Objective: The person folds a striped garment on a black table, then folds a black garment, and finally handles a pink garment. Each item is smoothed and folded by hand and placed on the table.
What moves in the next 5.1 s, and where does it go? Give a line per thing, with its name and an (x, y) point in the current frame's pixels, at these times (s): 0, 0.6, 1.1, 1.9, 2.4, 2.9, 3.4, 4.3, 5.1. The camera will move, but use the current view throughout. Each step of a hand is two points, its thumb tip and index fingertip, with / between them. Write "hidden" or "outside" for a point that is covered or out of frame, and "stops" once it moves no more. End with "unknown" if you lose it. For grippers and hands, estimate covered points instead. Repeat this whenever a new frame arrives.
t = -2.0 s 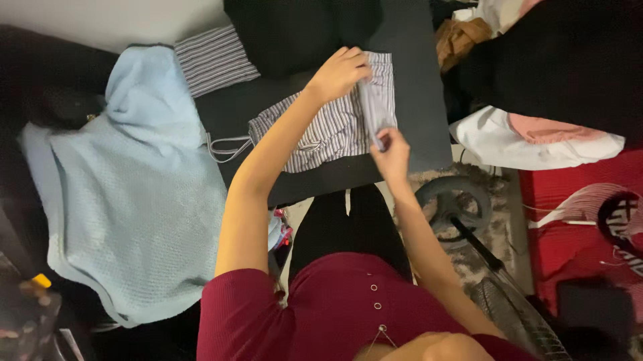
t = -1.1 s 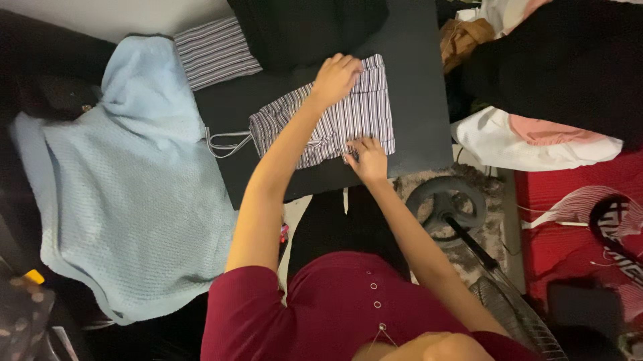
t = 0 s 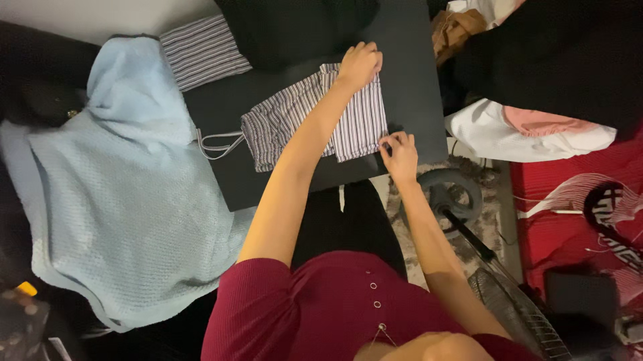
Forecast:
striped drawstring garment: (318, 118) (320, 117) (321, 118) (381, 116) (361, 113) (351, 117) (353, 117) (356, 117) (355, 124)
left hand: (373, 69)/(375, 68) (374, 65)/(383, 62) (371, 81)/(377, 80) (434, 49)/(435, 53) (369, 67)/(378, 71) (327, 101)/(334, 101) (322, 106)/(332, 104) (349, 72)/(345, 70) (374, 69)/(371, 67)
right hand: (381, 147)/(382, 142) (383, 152)/(387, 151) (374, 131)/(387, 129) (436, 123)/(448, 124) (386, 142)/(393, 133) (359, 159)/(363, 146) (348, 171)/(359, 152) (359, 167)/(365, 165) (392, 168)/(396, 165)

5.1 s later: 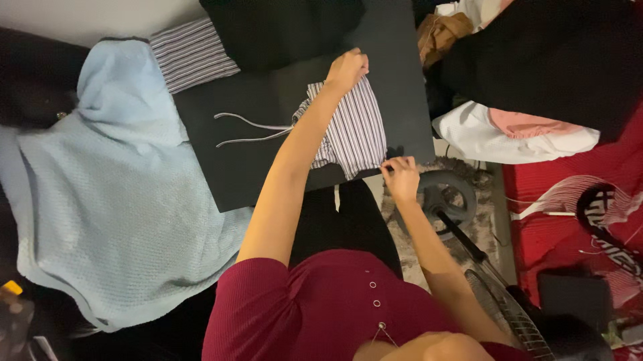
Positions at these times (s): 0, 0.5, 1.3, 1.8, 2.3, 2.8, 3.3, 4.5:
striped drawstring garment: (347, 125) (350, 128) (385, 118) (355, 123) (357, 129) stops
left hand: (366, 71)/(363, 69) (360, 94)/(376, 92) (390, 80)/(400, 81) (320, 122)/(326, 119) (356, 106)/(351, 96) (361, 87)/(359, 81) (360, 98)/(350, 79) (362, 83)/(359, 80)
right hand: (382, 169)/(386, 166) (374, 142)/(393, 127) (403, 138)/(415, 120) (349, 164)/(344, 150) (380, 149)/(384, 140) (381, 152)/(388, 151) (377, 148)/(398, 145) (396, 152)/(398, 159)

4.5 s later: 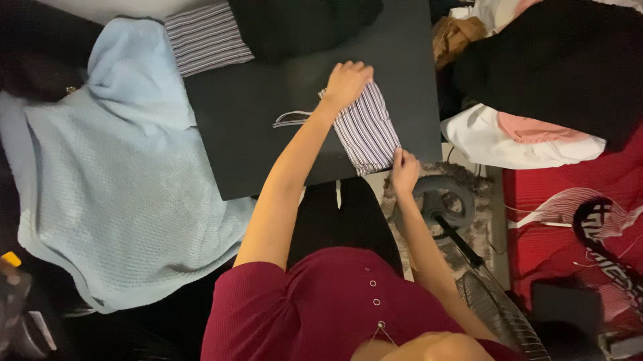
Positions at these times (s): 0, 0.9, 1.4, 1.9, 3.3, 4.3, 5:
striped drawstring garment: (364, 127) (368, 122) (365, 121) (361, 125) (175, 30) (163, 24) (168, 33)
left hand: (369, 78)/(366, 76) (344, 90)/(338, 91) (344, 92)/(337, 80) (356, 106)/(343, 81) (143, 34)/(127, 34) (177, 34)/(144, 4) (187, 53)/(157, 29)
right hand: (399, 150)/(400, 157) (377, 162)/(387, 173) (387, 162)/(409, 156) (373, 149)/(395, 139) (206, 14)/outside (183, 37)/(170, 1) (230, 54)/(227, 16)

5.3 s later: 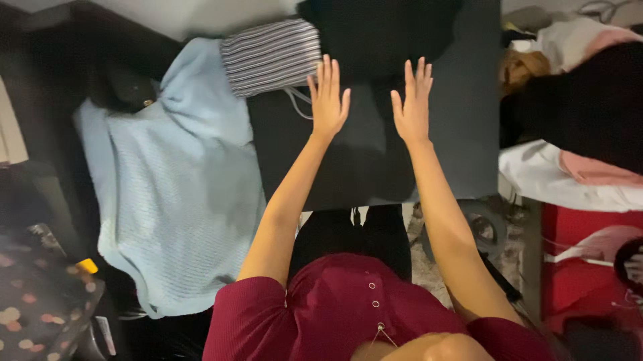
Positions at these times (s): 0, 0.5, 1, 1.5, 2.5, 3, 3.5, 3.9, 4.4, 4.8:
black pants with small logo: (583, 108) (583, 108) (583, 108) (583, 108) (600, 139) (560, 128) (490, 74) (432, 109) (401, 108) (397, 104)
left hand: (347, 89)/(333, 62) (440, 99)/(438, 69) (511, 114)/(523, 83) (525, 136)/(552, 102) (573, 148)/(580, 130) (529, 101)/(536, 98) (506, 112)/(497, 60) (401, 148)/(408, 117) (386, 172)/(369, 131) (371, 157)/(357, 138)
right hand: (393, 89)/(410, 61) (491, 106)/(518, 82) (548, 129)/(586, 112) (566, 162)/(595, 141) (619, 143)/(630, 133) (560, 133)/outside (531, 99)/(541, 84) (453, 91)/(433, 85) (401, 106)/(383, 104) (398, 101)/(380, 98)

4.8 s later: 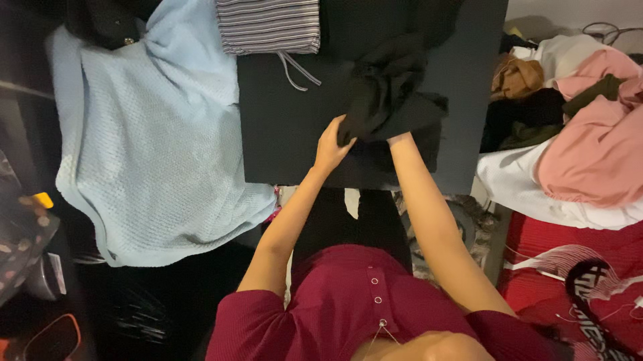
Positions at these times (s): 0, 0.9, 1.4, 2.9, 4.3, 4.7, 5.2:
black pants with small logo: (392, 90) (401, 103) (391, 99) (363, 117) (366, 123) (367, 128) (372, 128)
left hand: (356, 138)/(346, 115) (372, 104)/(361, 92) (331, 83)/(316, 83) (294, 156)/(302, 151) (346, 125)/(339, 100) (344, 126)/(338, 100) (344, 124)/(334, 97)
right hand: (392, 84)/(375, 79) (384, 133)/(405, 123) (447, 108)/(452, 104) (488, 147)/(489, 136) (385, 167)/(388, 163) (493, 160)/(497, 164) (582, 177)/(615, 184)

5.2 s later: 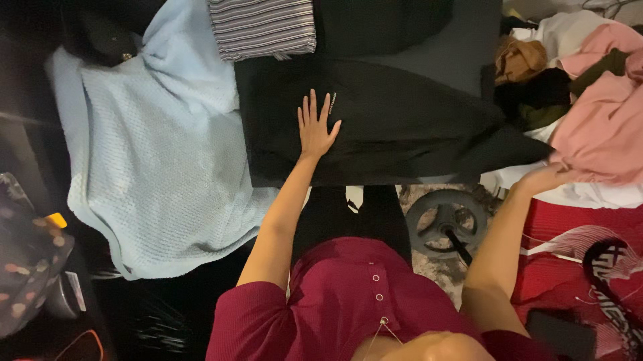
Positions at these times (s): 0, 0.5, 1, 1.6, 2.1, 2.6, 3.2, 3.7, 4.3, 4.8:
black pants with small logo: (367, 122) (369, 120) (368, 115) (356, 75) (359, 80) (359, 77) (361, 77) (361, 86) stops
left hand: (339, 121)/(326, 94) (272, 78)/(262, 59) (251, 85)/(246, 70) (231, 52)/(205, 32) (298, 157)/(294, 134) (262, 148)/(260, 139) (235, 152)/(236, 149) (244, 161)/(243, 150) (247, 172)/(248, 167) (246, 172)/(241, 154)
right hand: (585, 157)/(620, 162) (472, 111)/(484, 97) (511, 88)/(521, 75) (488, 23)/(493, 0) (440, 146)/(443, 125) (497, 132)/(499, 124) (534, 119)/(561, 97) (505, 150)/(505, 149) (495, 169)/(496, 161) (486, 166)/(494, 152)

